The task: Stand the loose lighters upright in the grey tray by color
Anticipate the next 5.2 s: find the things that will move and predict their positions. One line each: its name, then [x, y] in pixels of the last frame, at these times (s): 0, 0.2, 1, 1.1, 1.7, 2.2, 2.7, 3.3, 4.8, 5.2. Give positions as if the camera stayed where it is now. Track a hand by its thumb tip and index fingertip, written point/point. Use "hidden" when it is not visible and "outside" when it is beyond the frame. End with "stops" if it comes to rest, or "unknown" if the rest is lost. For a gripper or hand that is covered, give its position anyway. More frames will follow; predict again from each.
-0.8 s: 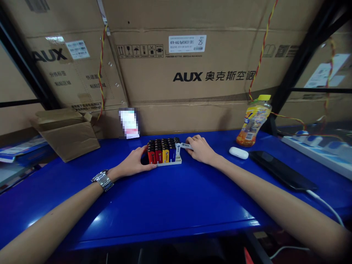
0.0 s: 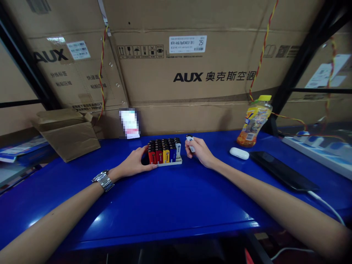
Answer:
white lighter: [190, 144] [192, 146] [191, 145] [190, 138] [179, 152] stops
white lighter: hidden hidden hidden hidden hidden [202, 148] [200, 149] [197, 151] [193, 145] [187, 153]
right hand: [186, 142]/[188, 146] [188, 136]/[191, 150] [187, 135]/[187, 141] [185, 138]/[186, 141] [180, 147]/[179, 142] [196, 138]/[196, 139] [185, 148]/[178, 141] [203, 154]/[193, 151] [191, 134]/[191, 145] [183, 144]/[185, 150]

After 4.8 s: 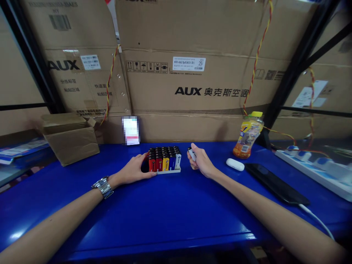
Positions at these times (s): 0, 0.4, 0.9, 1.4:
white lighter: [192, 155] [186, 162] [179, 165] [179, 165]
left hand: [156, 173]/[153, 155] [156, 173]/[154, 155] [155, 174]/[152, 149] [181, 161]/[182, 145]
right hand: [191, 144]/[190, 155] [183, 153]/[184, 159] [183, 153]/[184, 149] [190, 148]/[189, 147]

